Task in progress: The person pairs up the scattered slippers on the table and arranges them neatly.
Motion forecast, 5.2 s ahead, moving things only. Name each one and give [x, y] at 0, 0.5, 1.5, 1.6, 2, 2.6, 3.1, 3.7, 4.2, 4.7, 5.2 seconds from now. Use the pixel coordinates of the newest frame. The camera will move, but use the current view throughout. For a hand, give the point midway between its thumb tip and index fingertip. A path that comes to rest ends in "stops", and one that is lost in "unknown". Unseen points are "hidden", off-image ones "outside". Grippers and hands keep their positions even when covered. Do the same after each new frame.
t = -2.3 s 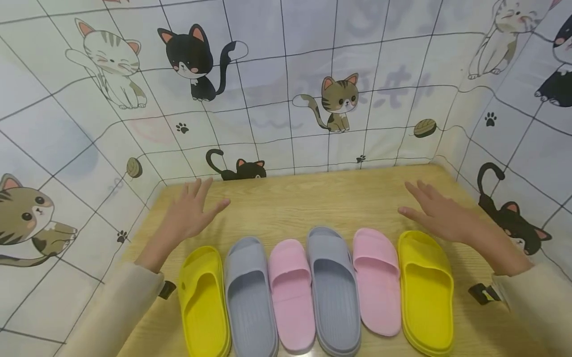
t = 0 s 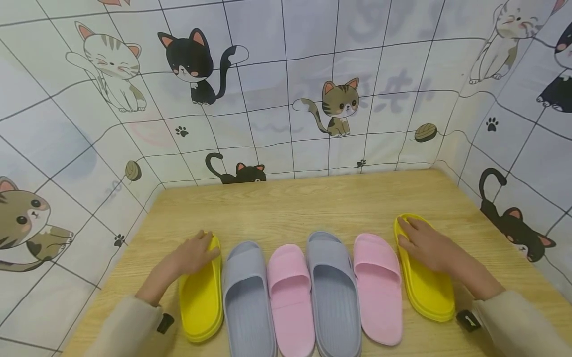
yellow slipper: [200, 287] [202, 273] [206, 247] [206, 245] [209, 236] [211, 231] [210, 231] [210, 224] [209, 222] [208, 219] [210, 215]
yellow slipper: [425, 267] [422, 251] [418, 228] [418, 226] [419, 221] [419, 215] [419, 215] [419, 206] [417, 200] stops
left hand: [217, 241] [219, 232] [224, 211] [224, 209] [225, 204] [223, 199] [224, 207] [220, 203] [221, 206] [221, 203] [222, 200]
right hand: [402, 228] [400, 215] [401, 198] [400, 197] [400, 193] [400, 190] [405, 198] [409, 192] stops

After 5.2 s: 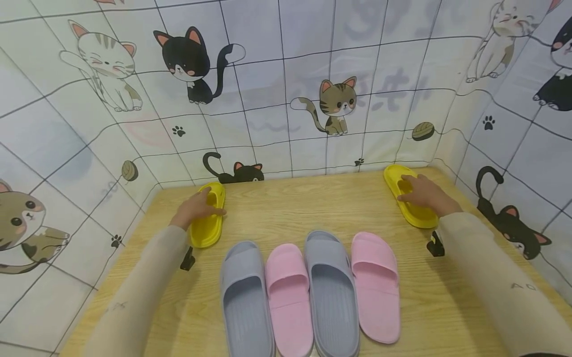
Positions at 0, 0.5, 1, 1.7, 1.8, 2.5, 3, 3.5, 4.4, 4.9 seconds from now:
yellow slipper: [207, 215] [215, 212] [225, 210] [235, 209] [237, 208] [250, 207] [261, 207] [267, 206] [278, 205] [287, 204]
left hand: [220, 199] [229, 198] [237, 196] [247, 194] [248, 194] [264, 195] [275, 195] [280, 194] [292, 193] [302, 192]

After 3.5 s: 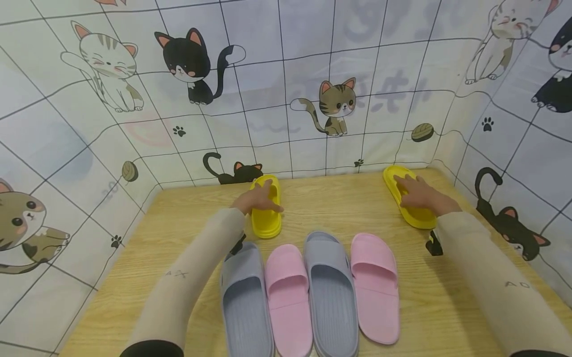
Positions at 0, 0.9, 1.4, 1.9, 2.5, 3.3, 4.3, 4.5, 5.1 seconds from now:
yellow slipper: [266, 206] [277, 205] [287, 205] [294, 204] [300, 204] [306, 203] [311, 201] [312, 201] [319, 200]
left hand: [280, 194] [292, 194] [302, 193] [308, 192] [314, 192] [319, 191] [321, 196] [323, 196] [330, 196]

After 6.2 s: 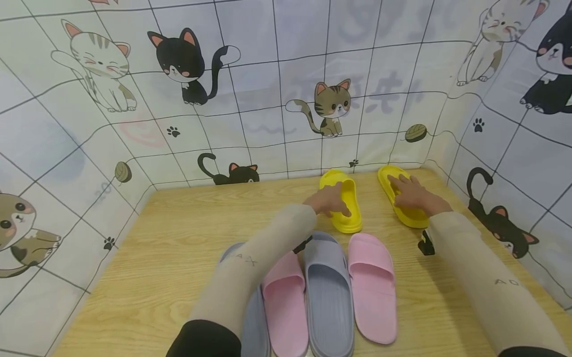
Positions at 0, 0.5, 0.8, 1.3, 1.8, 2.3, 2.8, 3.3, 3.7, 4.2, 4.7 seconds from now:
yellow slipper: [341, 201] [355, 201] [358, 201] [370, 200] stops
pink slipper: [285, 301] [285, 301] [285, 301] [285, 301] [285, 301] [285, 301] [285, 301] [285, 301] [284, 300] [282, 291] [274, 277]
pink slipper: [373, 288] [373, 288] [373, 288] [373, 288] [373, 288] [373, 288] [373, 288] [373, 288] [374, 289] [371, 278] [370, 268]
left hand: [349, 199] [362, 201] [367, 203] [376, 206] [378, 208] [350, 192] [319, 207] [299, 263] [287, 274] [287, 261] [276, 252]
right hand: [397, 189] [397, 189] [398, 189] [398, 189] [403, 189] [394, 175] [357, 219] [355, 259] [361, 256] [358, 248] [358, 241]

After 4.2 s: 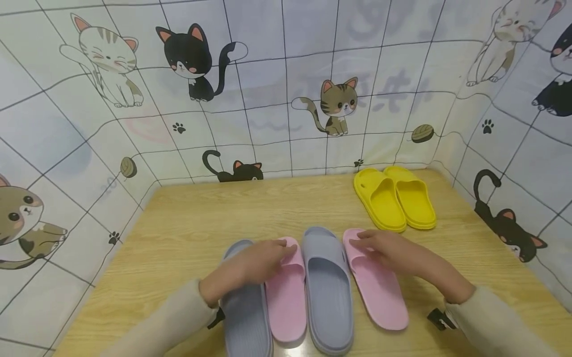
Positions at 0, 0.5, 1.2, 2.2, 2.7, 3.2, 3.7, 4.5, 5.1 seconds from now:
pink slipper: [286, 290] [278, 275] [276, 263] [279, 240] [279, 239] [279, 240] [280, 237] [285, 222] [287, 215]
pink slipper: [375, 279] [374, 268] [366, 255] [355, 236] [354, 234] [354, 234] [351, 231] [346, 221] [344, 214]
left hand: [291, 260] [281, 250] [282, 238] [286, 218] [290, 226] [292, 241] [294, 242] [297, 229] [300, 220]
right hand: [363, 248] [363, 241] [355, 229] [343, 215] [341, 218] [348, 245] [345, 242] [340, 229] [338, 221]

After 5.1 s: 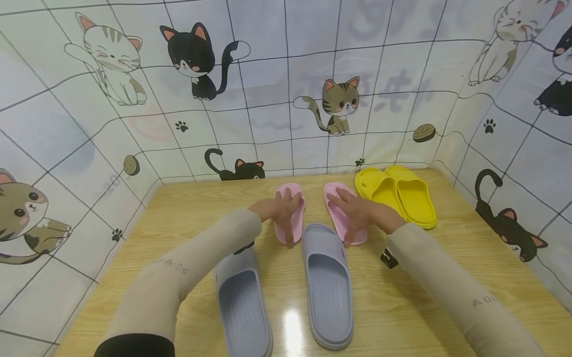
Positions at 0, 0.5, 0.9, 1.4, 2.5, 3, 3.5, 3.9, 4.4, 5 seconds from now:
pink slipper: [289, 213] [292, 208] [293, 205] [295, 202] [300, 201] [306, 201] stops
pink slipper: [345, 213] [345, 210] [344, 208] [344, 206] [342, 203] stops
left hand: [301, 219] [304, 213] [306, 208] [309, 205] [313, 205] [318, 205] [323, 205] [324, 203] [325, 190] [295, 213]

